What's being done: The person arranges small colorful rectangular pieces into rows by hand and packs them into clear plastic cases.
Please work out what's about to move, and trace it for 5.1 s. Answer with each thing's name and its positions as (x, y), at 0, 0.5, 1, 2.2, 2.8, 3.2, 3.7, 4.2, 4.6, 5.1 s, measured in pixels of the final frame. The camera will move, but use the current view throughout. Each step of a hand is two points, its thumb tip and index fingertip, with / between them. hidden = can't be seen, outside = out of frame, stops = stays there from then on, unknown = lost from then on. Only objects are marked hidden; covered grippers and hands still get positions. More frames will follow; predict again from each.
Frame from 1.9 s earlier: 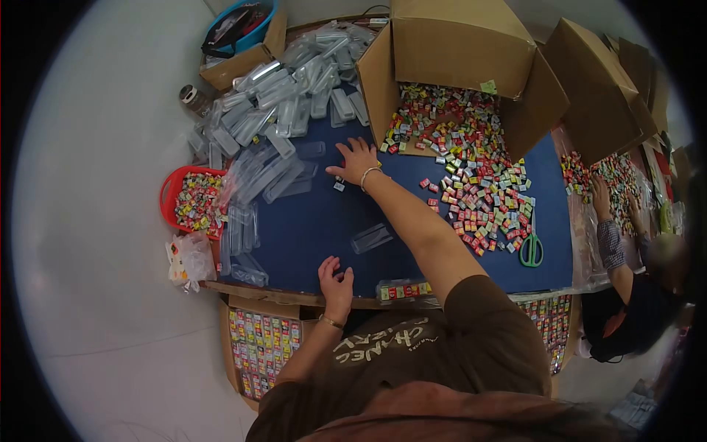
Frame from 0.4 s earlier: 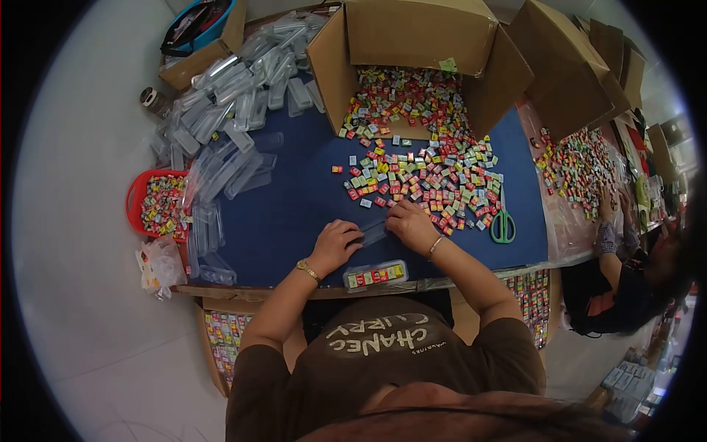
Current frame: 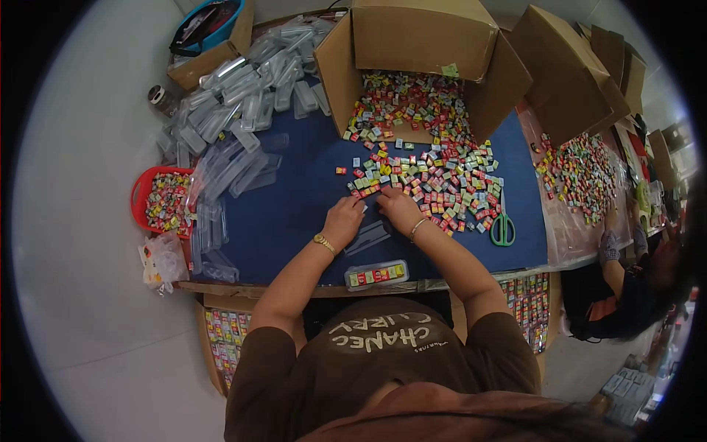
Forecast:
row of small colorful pieces: hidden (368, 214) (367, 214) (358, 215) (361, 215) (361, 215) (361, 215) (359, 216) (365, 234) (365, 234)
left hand: (365, 218)/(366, 208) (360, 198)/(358, 187) (356, 221)/(356, 205) (357, 223)/(356, 212) (350, 194)/(349, 185) (332, 218)/(332, 204) (345, 227)/(344, 208) (349, 223)/(350, 211) (350, 245)/(350, 234) (347, 250)/(343, 231)
right hand: (382, 212)/(379, 202) (385, 196)/(381, 187) (382, 216)/(376, 204) (367, 212)/(366, 204) (388, 186)/(384, 180) (395, 196)/(390, 192) (385, 215)/(376, 203) (372, 218)/(366, 210) (383, 232)/(378, 224) (385, 230)/(383, 222)

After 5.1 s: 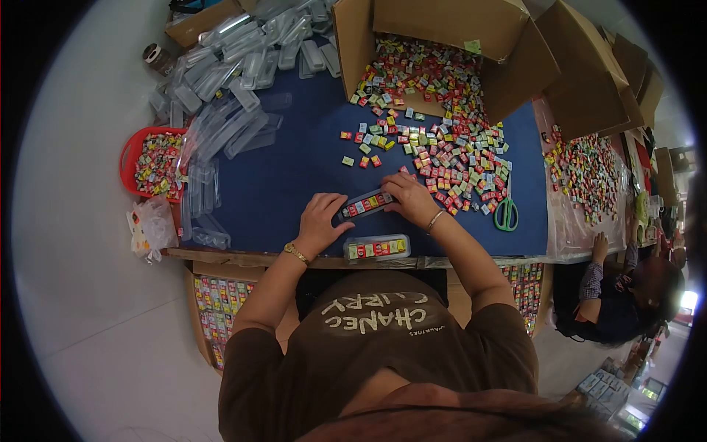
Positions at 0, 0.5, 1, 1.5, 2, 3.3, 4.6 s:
clear plastic case: (367, 204) (374, 243) (377, 249) stops
clear plastic case: hidden hidden (250, 141) (254, 133) (353, 199) stops
row of small colorful pieces: (367, 204) (374, 241) (377, 250) stops
left hand: (348, 220)/(345, 199) (353, 258)/(355, 231) (314, 218)/(307, 201) (261, 147)/(262, 140) (354, 171)/(354, 160) (349, 182)/(347, 168) (358, 177)/(357, 164)
right hand: (388, 202)/(388, 193) (404, 248)/(403, 237) (408, 228)/(411, 214) (416, 203)/(419, 198) (384, 154)/(380, 141) (391, 178)/(390, 169) (384, 147)/(384, 141)

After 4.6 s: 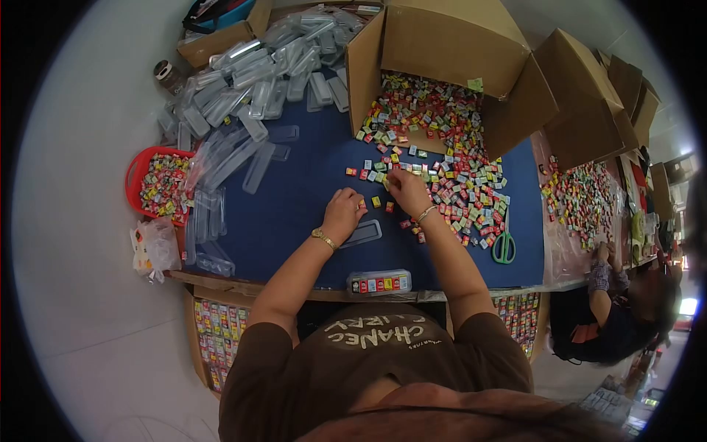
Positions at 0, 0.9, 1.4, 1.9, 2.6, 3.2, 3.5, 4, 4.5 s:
clear plastic case: (359, 233) (359, 233) (359, 233) (359, 233) (353, 236) (352, 238) (367, 267) (382, 286) (379, 278)
row of small colorful pieces: (374, 203) (375, 210) (375, 210) (374, 210) (352, 235) (352, 237) (367, 267) (381, 285) (379, 277)
left hand: (363, 213)/(361, 200) (362, 184)/(365, 171) (350, 215)/(349, 201) (354, 220)/(351, 201) (342, 244)/(344, 233) (336, 250)/(336, 229) (347, 280)/(347, 255) (373, 300)/(380, 265) (364, 284)/(368, 272)
right hand: (388, 184)/(388, 178) (384, 184)/(385, 174) (399, 213)/(391, 202) (397, 218)/(391, 201) (368, 237)/(361, 225) (376, 240)/(369, 225) (397, 275)/(391, 258) (393, 294)/(382, 266) (390, 278)/(386, 268)

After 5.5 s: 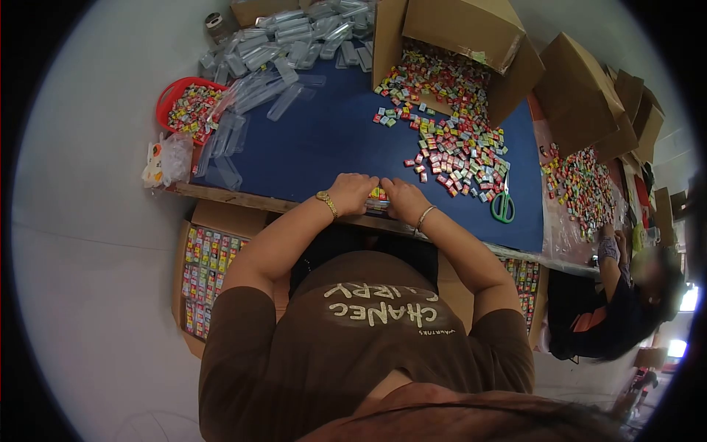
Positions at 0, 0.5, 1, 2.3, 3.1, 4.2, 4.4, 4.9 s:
left hand: (364, 206)/(370, 187) (367, 205)/(371, 192) (368, 206)/(368, 203) (367, 212)/(371, 188) (366, 219)/(373, 186) (360, 143)/(360, 135) (362, 138)/(361, 133) (371, 135)/(369, 133)
right hand: (389, 209)/(384, 186) (394, 206)/(387, 189) (388, 204)/(386, 191) (387, 219)/(382, 182) (380, 221)/(376, 190) (441, 208)/(447, 218) stops

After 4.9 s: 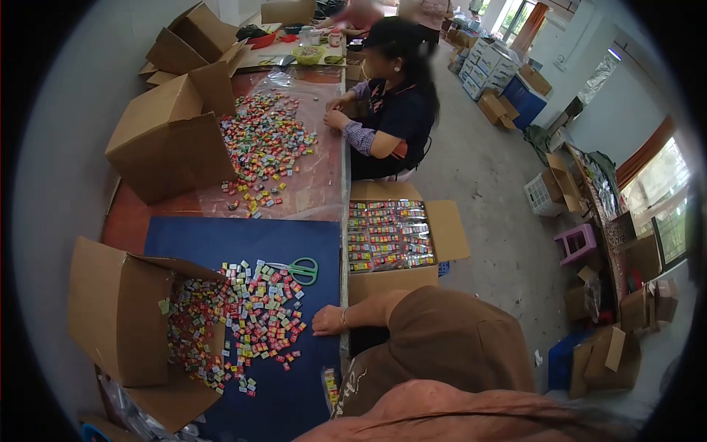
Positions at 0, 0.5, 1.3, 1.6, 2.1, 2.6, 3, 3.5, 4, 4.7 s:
left hand: (271, 400)/(267, 399) (283, 397)/(282, 398) (323, 437)/(326, 430) outside unknown
right hand: (315, 335)/(322, 329) (330, 325)/(332, 322) (380, 329)/(377, 325) (394, 339)/(390, 332) (366, 320)/(361, 318) (368, 294)/(366, 291) (345, 304)/(342, 303) (363, 296)/(362, 293) (386, 342)/(384, 340) (369, 325)/(369, 322)

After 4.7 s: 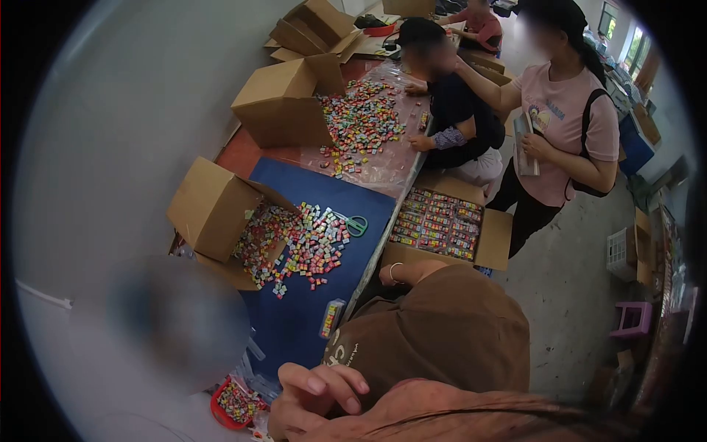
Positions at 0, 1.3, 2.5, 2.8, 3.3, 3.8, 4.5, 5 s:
left hand: outside/(324, 417) outside (324, 403)/(341, 389) (314, 386)/(336, 369) (327, 434)/(346, 417) outside outside outside/(391, 440)
right hand: (386, 285)/(388, 284) (394, 298)/(395, 297) (386, 280)/(386, 279) (378, 277)/(380, 276) (379, 289)/(380, 287) (387, 310)/(386, 307) (382, 331)/(380, 328) (380, 327)/(381, 324)

